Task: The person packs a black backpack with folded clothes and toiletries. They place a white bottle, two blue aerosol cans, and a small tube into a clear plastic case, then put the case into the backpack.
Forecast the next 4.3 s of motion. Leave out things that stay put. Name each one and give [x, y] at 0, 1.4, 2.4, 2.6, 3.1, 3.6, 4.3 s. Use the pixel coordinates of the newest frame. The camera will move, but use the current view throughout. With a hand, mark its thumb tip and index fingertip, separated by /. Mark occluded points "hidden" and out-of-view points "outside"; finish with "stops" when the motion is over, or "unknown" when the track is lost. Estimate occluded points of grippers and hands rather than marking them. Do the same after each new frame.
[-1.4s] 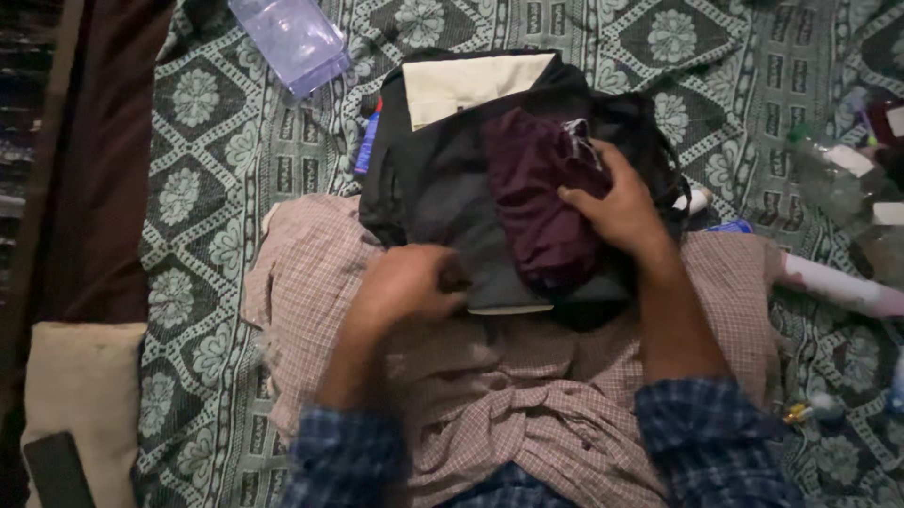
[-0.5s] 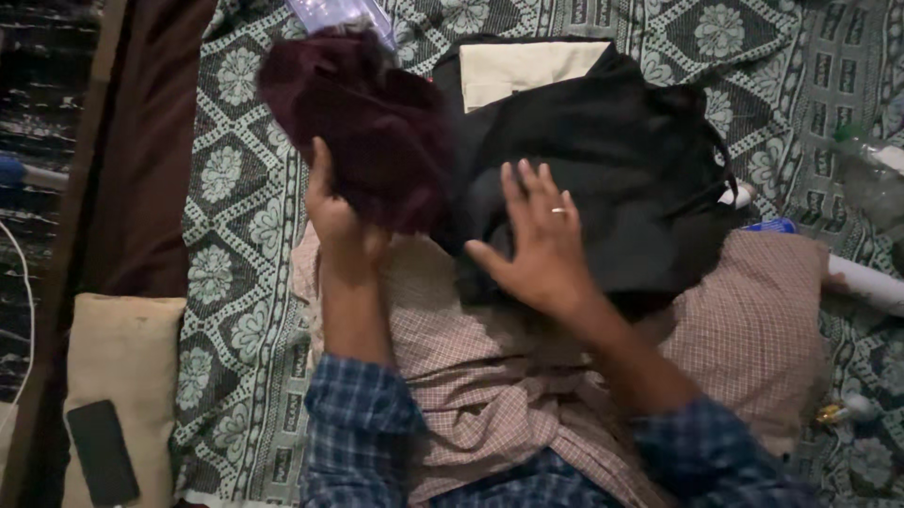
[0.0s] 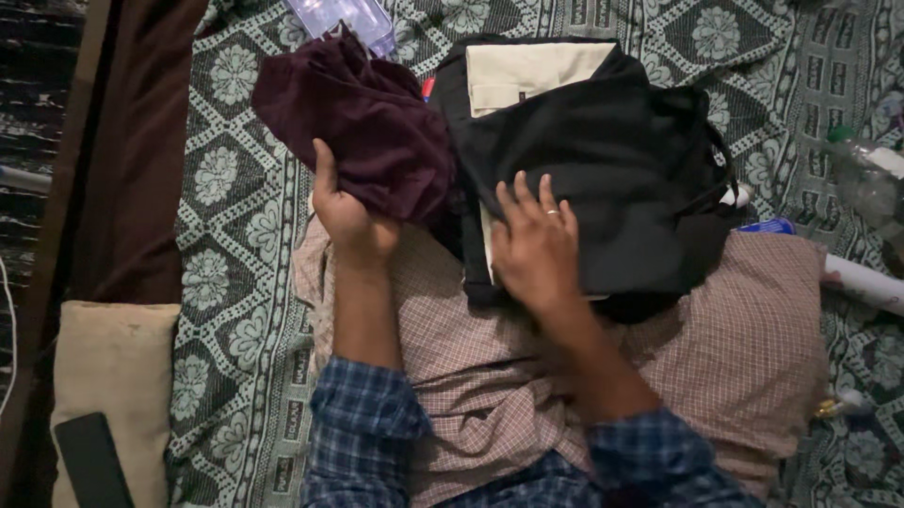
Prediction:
maroon garment: [360, 130] [553, 183] hidden hidden hidden hidden hidden
folded black trousers bundled with cream garment: [579, 183] [658, 177] [564, 171] [562, 171] [601, 178] [583, 178] [551, 175]
left hand: [318, 143]/[356, 110] [573, 211]/[568, 137] [447, 128]/[468, 146] [475, 149]/[456, 133] [591, 107]/[598, 57] [651, 40]/[643, 24] [488, 171]/[433, 163]
right hand: [498, 228]/[505, 190] [889, 137]/[848, 100] [472, 190]/[475, 142] [460, 259]/[455, 222] [660, 312]/[682, 244] [666, 315]/[661, 305] [603, 175]/[666, 111]

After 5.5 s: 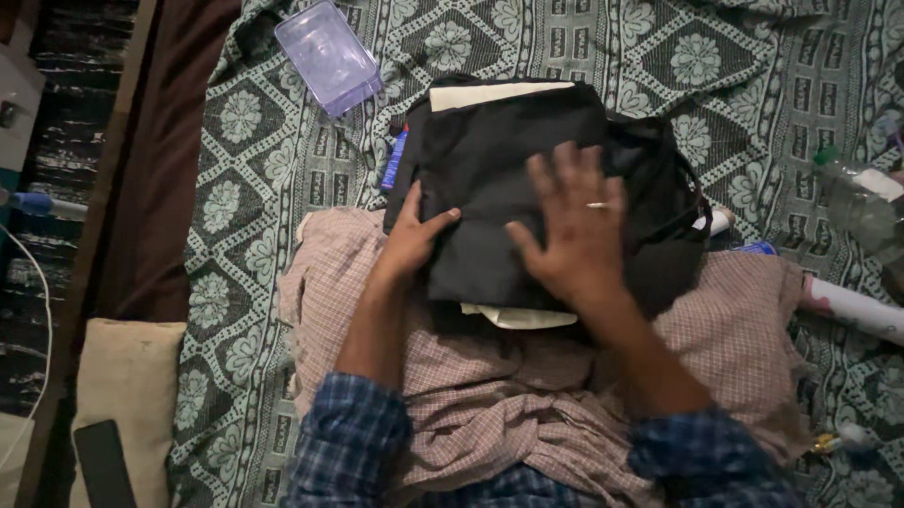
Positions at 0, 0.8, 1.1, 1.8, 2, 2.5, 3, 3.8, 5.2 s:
folded black trousers bundled with cream garment: [511, 200] [515, 204] [526, 202] [550, 179] [575, 175] [581, 204] [607, 202] [680, 178] [770, 143]
black backpack: [650, 190] [650, 190] [650, 190] [650, 190] [650, 190] [650, 190] [650, 190] [507, 159] [528, 163]
left hand: [460, 208]/[425, 173] [423, 187]/[458, 168] [448, 205]/[444, 175] [551, 224]/[519, 163] [584, 269]/[570, 192] [557, 237]/[523, 164] [491, 184]/[453, 125] [416, 110]/[443, 44] [488, 114]/[424, 52]
right hand: [509, 227]/[536, 157] [496, 250]/[485, 194] [571, 205]/[618, 141] [555, 210]/[565, 175] [563, 211]/[554, 208] [581, 196]/[567, 191] [608, 201]/[598, 203] [702, 205]/[683, 190] [729, 173]/[783, 128]

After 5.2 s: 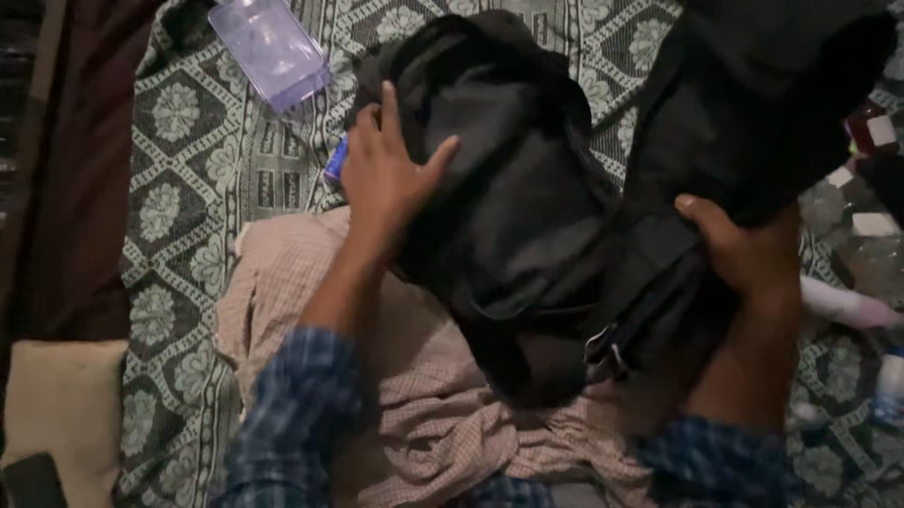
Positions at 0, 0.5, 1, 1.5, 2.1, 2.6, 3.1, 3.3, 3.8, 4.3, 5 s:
folded black trousers bundled with cream garment: [720, 169] [545, 179] [550, 179] [559, 195] [552, 214] [535, 224] [527, 234] [546, 214] [558, 200] [528, 208] [517, 200]
black backpack: [494, 190] [448, 198] [431, 200] [376, 198] [406, 147] [417, 144] [403, 143] [405, 134] [429, 132] [456, 125] [436, 121]
left hand: [452, 145]/[385, 86] [424, 114]/[401, 109] [423, 102]/[420, 96] [435, 95]/[448, 82] [368, 66]/[374, 61] [391, 105]/[397, 81] [343, 68]/[353, 62] [362, 78]/[368, 63] [417, 116]/[419, 96] [373, 76]/[345, 64] [374, 68]/[350, 55]
right hand: [685, 199]/[730, 154] [502, 230]/[550, 194] [484, 227]/[477, 162] [481, 222]/[468, 194] [451, 207]/[466, 181] [474, 171]/[468, 133] [483, 155]/[493, 149] [426, 212]/[433, 184] [399, 157]/[402, 117] [515, 109]/[541, 111] [491, 73]/[496, 64]

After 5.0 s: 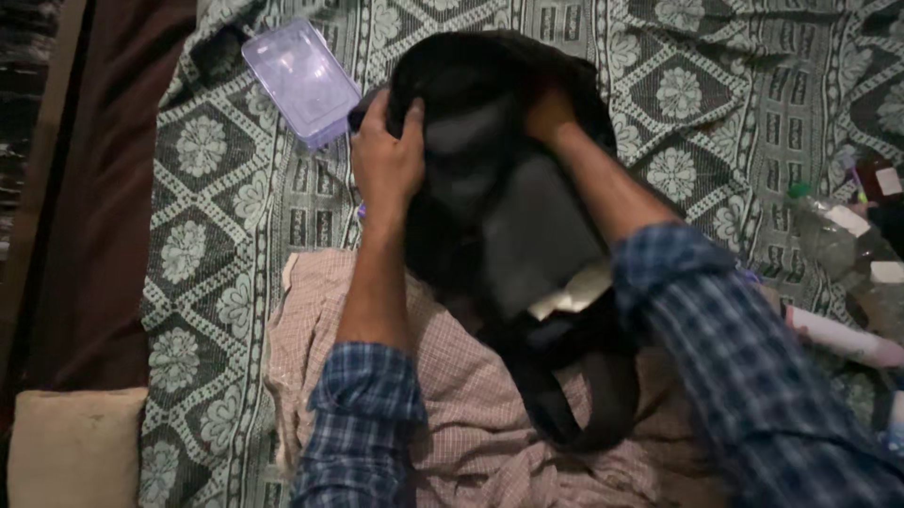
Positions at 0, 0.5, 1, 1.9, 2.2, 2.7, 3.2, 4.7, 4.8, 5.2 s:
folded black trousers bundled with cream garment: [537, 226] [564, 207] [564, 207] [550, 212] [559, 214] [542, 223] [537, 225] [546, 231] [545, 237] [556, 238]
black backpack: [480, 155] [493, 145] [485, 151] [507, 167] [503, 162] [488, 187] [476, 201] [497, 215] [498, 212] [499, 203]
left hand: [415, 102]/[388, 88] [441, 127]/[403, 108] [421, 171]/[422, 141] [453, 167]/[449, 146] [448, 172]/[442, 150] [410, 135]/[352, 103] [465, 340]/[464, 313] [479, 367]/[488, 352] [483, 370]/[488, 355] [526, 307]/[510, 289]
right hand: [513, 103]/[517, 94] [478, 253]/[470, 191] [465, 251]/[462, 210] [427, 232]/[423, 206] [437, 238]/[430, 204] [490, 329]/[481, 284] [496, 312]/[484, 281] [489, 319]/[470, 286] [489, 340]/[468, 287] [592, 310]/[596, 287]

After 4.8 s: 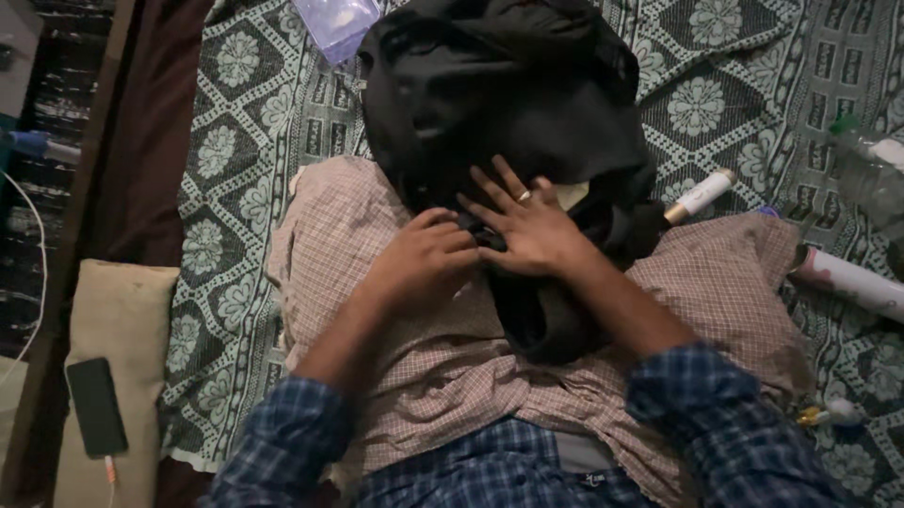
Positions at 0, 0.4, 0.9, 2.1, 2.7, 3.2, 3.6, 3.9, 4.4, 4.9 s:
folded black trousers bundled with cream garment: [544, 145] [552, 143] [537, 132] [533, 144] [535, 159] [509, 162] [531, 115] [531, 115] [545, 144] [550, 156]
black backpack: [494, 113] [506, 112] [516, 102] [527, 83] [526, 72] [512, 88] [524, 90] [530, 61] [535, 72] [536, 72]
left hand: [465, 278]/[471, 263] [510, 215]/[497, 196] [609, 163]/[618, 127] outside [480, 99]/[436, 8] [413, 85]/[353, 50] [427, 35]/outside outside [609, 143]/[621, 122] [617, 118]/[620, 94]
right hand: [481, 254]/[466, 200] [589, 233]/[601, 212] [651, 162]/[666, 131] [519, 49]/[518, 18] [486, 132]/[485, 94] [530, 126]/[531, 119] [635, 140]/[653, 132] [645, 145]/[653, 134] [687, 130]/[689, 104] [675, 114]/[683, 79]

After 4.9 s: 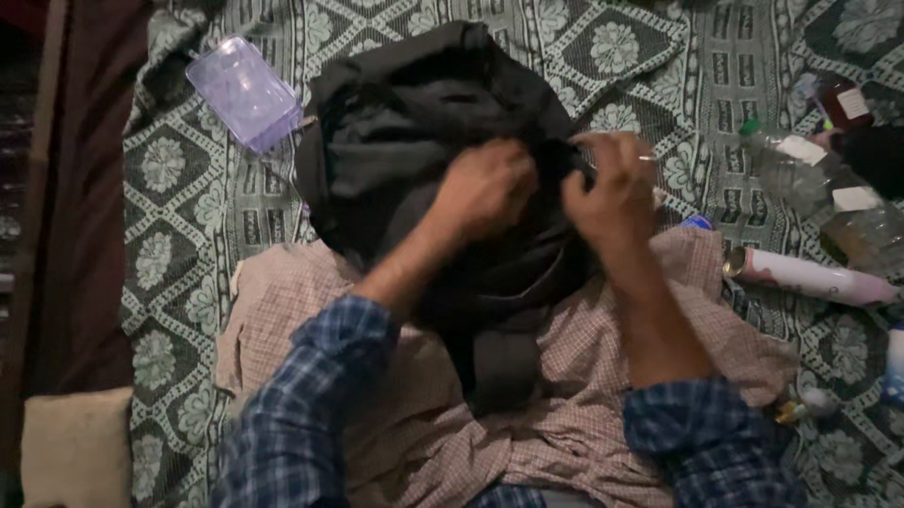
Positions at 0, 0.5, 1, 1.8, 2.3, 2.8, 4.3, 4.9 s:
folded black trousers bundled with cream garment: [473, 240] [466, 222] [438, 226] [457, 209] [424, 207] [442, 204] [471, 195] [471, 195]
black backpack: [445, 162] [437, 166] [428, 170] [411, 160] [416, 160] [438, 163] [454, 154] [471, 143]
left hand: [526, 192]/[524, 170] [523, 72]/[507, 48] [441, 112]/[407, 24] [297, 158]/[278, 133] [325, 149]/[288, 89] [522, 244]/[534, 214] [621, 334]/[649, 300] [646, 359]/[657, 339]
right hand: [576, 179]/[573, 150] [470, 165]/[483, 132] [440, 149]/[455, 118] [373, 224]/[369, 208] [428, 275]/[412, 270] [582, 224]/[569, 183] [727, 331]/[722, 329] [840, 409]/[843, 412]

